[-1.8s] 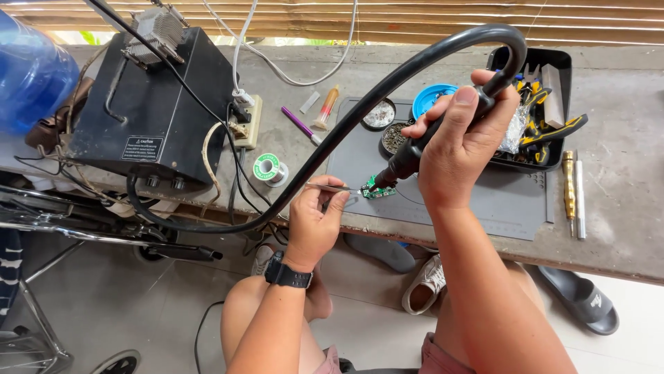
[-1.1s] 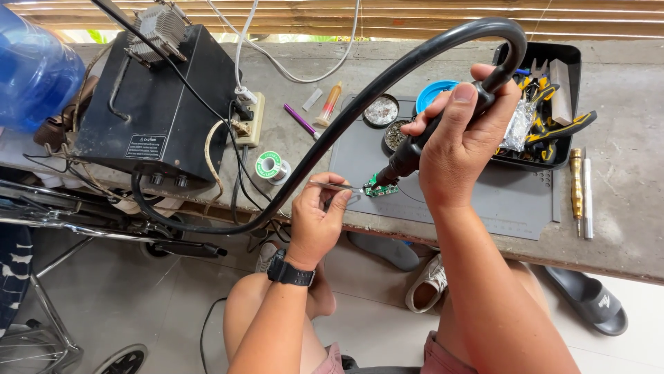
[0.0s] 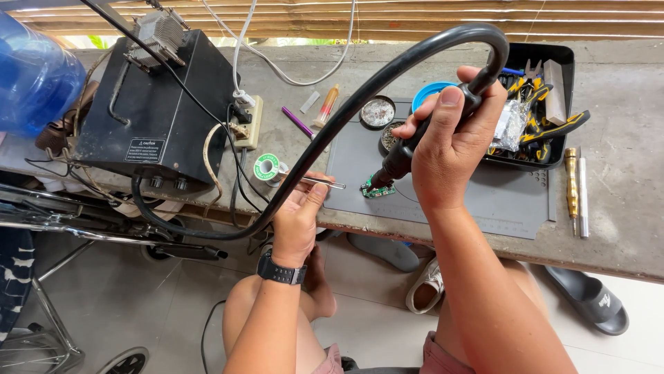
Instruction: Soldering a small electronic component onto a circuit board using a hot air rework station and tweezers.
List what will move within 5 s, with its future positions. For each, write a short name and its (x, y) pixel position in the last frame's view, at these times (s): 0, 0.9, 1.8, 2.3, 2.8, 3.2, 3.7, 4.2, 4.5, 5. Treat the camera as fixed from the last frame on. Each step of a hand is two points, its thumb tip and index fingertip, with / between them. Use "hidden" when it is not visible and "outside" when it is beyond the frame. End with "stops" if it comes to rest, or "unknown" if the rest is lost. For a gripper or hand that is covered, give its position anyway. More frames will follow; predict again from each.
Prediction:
black hot air gun handpiece: (423, 137) (423, 138) (416, 138) (415, 139) (419, 137) (415, 138) (415, 136) stops
metal tweezers: (316, 181) (330, 189) stops
left hand: (322, 185)/(319, 176) (342, 194)/(336, 186) stops
right hand: (457, 91)/(458, 80) (457, 92)/(458, 81) (446, 93)/(450, 81) (445, 96)/(450, 82) (451, 91)/(452, 80) (446, 91)/(448, 79) (446, 91)/(447, 80) (442, 88)/(441, 77) stops

